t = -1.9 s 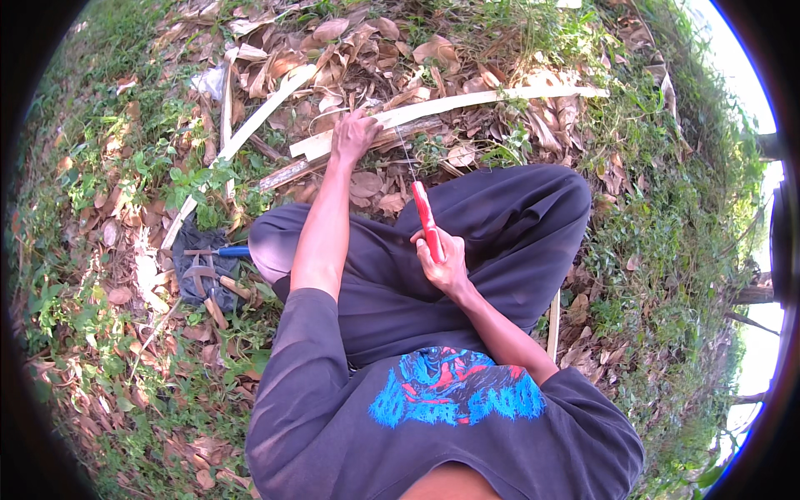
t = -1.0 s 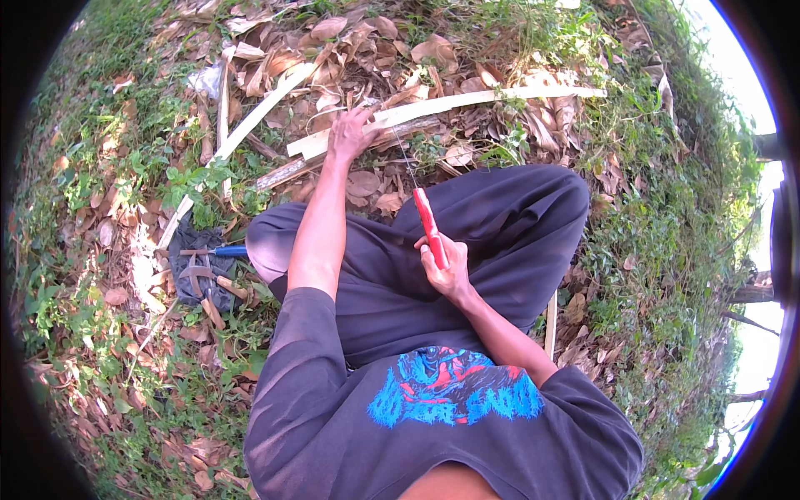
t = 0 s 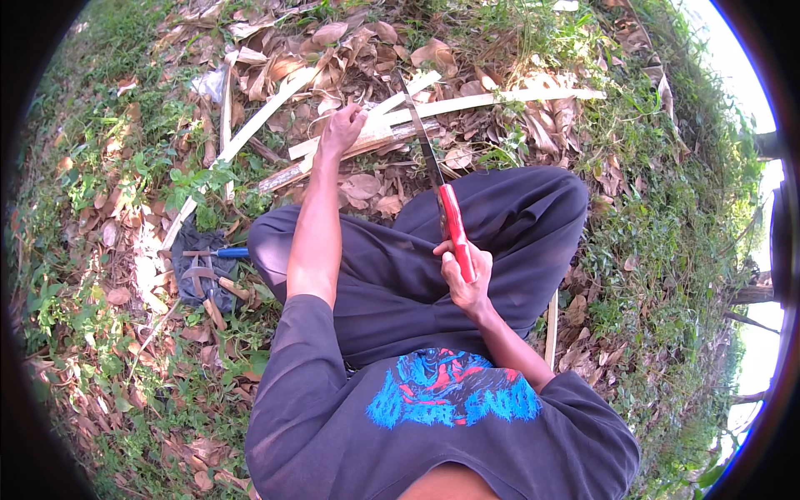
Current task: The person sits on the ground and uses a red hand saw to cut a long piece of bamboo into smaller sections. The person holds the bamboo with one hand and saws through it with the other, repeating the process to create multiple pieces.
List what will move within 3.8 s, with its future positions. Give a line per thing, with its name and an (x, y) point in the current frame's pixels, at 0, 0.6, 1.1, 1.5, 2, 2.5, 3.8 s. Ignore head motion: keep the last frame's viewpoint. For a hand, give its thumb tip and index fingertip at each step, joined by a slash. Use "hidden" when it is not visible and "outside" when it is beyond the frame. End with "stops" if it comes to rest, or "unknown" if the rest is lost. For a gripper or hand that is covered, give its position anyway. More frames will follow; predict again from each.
red hand saw: (446, 196) (447, 197) (441, 199) (437, 199) (417, 200) (407, 201) (414, 190)
right hand: (446, 255)/(439, 252) (448, 254)/(440, 253) (443, 253)/(436, 253) (439, 253)/(433, 252) (422, 251)/(418, 251) (413, 247)/(409, 248) (418, 234)/(416, 240)

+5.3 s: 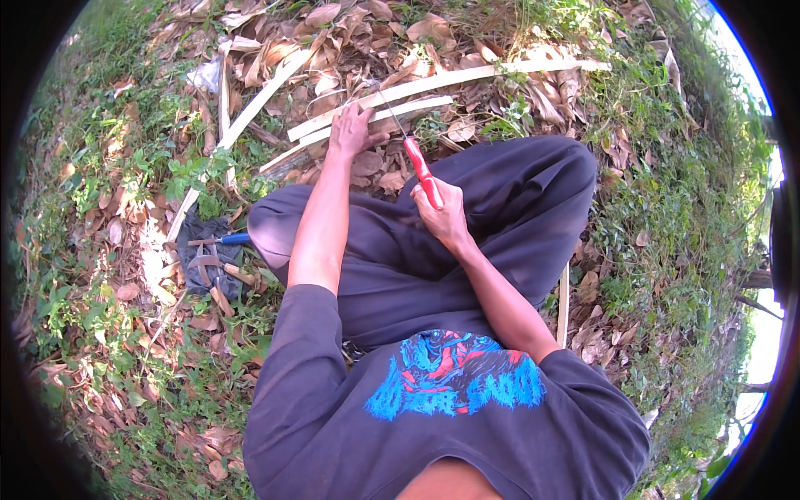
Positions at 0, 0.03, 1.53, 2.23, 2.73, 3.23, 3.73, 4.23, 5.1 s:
red hand saw: (411, 147) (412, 147) (413, 152) (415, 156) (415, 164) (413, 160) (411, 162) (419, 170) (449, 152)
long bamboo strip: (450, 77) (450, 77) (450, 77) (450, 77) (450, 77) (450, 77) (450, 77) (450, 77) (501, 64)
left hand: (382, 135)/(370, 113) (382, 136)/(370, 112) (380, 115)/(360, 100) unknown
right hand: (419, 189)/(422, 194) (419, 188)/(422, 194) (419, 200)/(417, 202) (420, 201)/(419, 204) (418, 206)/(417, 213) (417, 204)/(418, 208) (417, 208)/(417, 213) (424, 214)/(422, 217) (447, 203)/(442, 203)

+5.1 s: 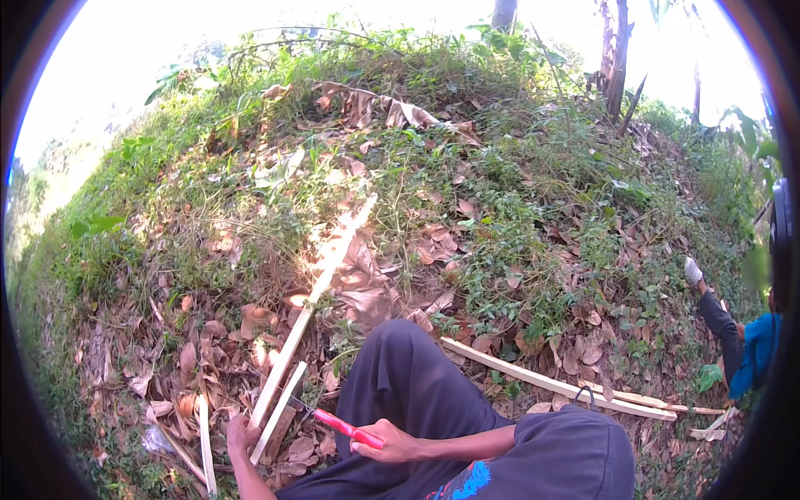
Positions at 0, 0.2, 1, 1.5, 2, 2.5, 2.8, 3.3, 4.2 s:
red hand saw: (325, 417) (326, 412) (311, 395) (317, 394) stops
long bamboo strip: (310, 304) (288, 294) (297, 305) stops
left hand: (256, 430)/(247, 423) (204, 394)/(196, 392) (288, 431)/(264, 414) (287, 436)/(265, 416) (286, 436)/(267, 416) (286, 435)/(267, 417) (287, 436)/(267, 416) (285, 437)/(265, 414) (288, 427)/(263, 402)
right hand: (354, 447)/(354, 446) (352, 443)/(357, 442) (332, 421)/(343, 419) (338, 419)/(350, 417) stops

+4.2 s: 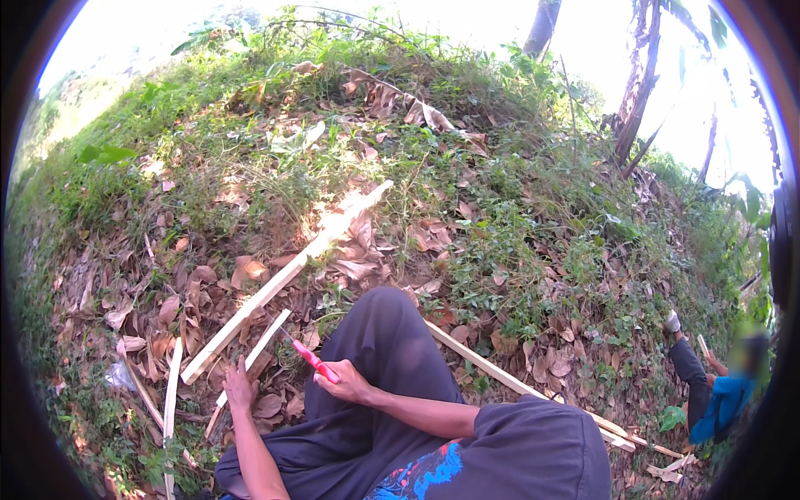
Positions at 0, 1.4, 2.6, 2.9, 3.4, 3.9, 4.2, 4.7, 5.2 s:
red hand saw: (300, 347) (303, 351) (296, 375) (300, 379) (303, 376) (299, 377) (299, 379) (293, 369) (296, 370)
short bamboo piece: (251, 357) (254, 358) (237, 371) stops
left hand: (257, 385)/(238, 355) (257, 385)/(240, 361) (264, 374)/(243, 359) (264, 374)/(242, 360) (263, 374)/(242, 359) (255, 366)/(243, 361) stops
right hand: (317, 376)/(324, 377) (317, 377)/(327, 379) (323, 401)/(324, 405) (324, 404)/(327, 409) (328, 401)/(330, 407) (323, 400)/(326, 407) (324, 403)/(329, 409) (317, 394)/(321, 402) (321, 396)/(324, 403)

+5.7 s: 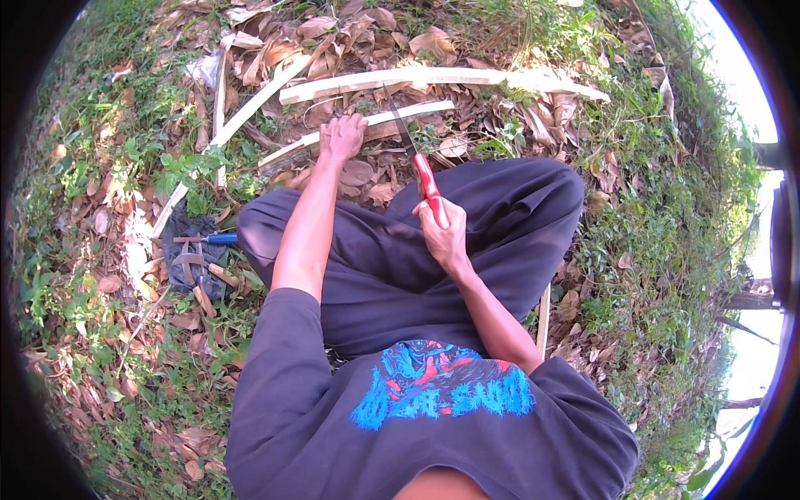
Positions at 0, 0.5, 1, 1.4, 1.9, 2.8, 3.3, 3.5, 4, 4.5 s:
right hand: (424, 203)/(419, 215) (425, 213)/(420, 220) (419, 216)/(418, 222) (415, 206)/(417, 212) (411, 215)/(415, 222) (412, 203)/(411, 211) stops

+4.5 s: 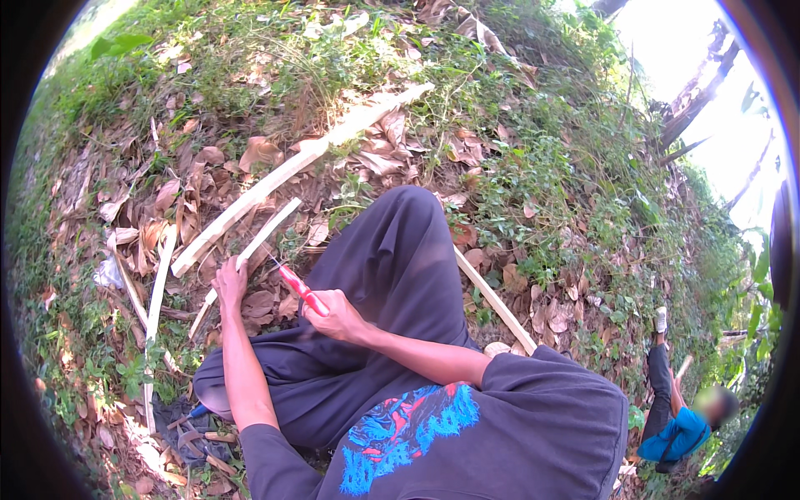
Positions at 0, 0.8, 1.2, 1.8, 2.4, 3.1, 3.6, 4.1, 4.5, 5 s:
red hand saw: (288, 274) (291, 272) (291, 270) (299, 286) (288, 279) (305, 272) (291, 273) stops
left hand: (244, 262)/(235, 257) (248, 262)/(239, 251) (248, 260)/(240, 251) (248, 262)/(239, 253) (259, 268)/(240, 243) (257, 266)/(240, 244) (261, 269)/(243, 247) (253, 267)/(243, 249) (257, 269)/(243, 248) (252, 265)/(243, 248)
right hand: (308, 307)/(311, 312) (311, 303)/(312, 307) (313, 300)/(314, 305) (320, 319)/(322, 321) (310, 312)/(312, 317) (329, 314)/(327, 319) (312, 311)/(311, 317) (314, 310)/(314, 317) (315, 302)/(317, 314) (315, 300)/(317, 313)

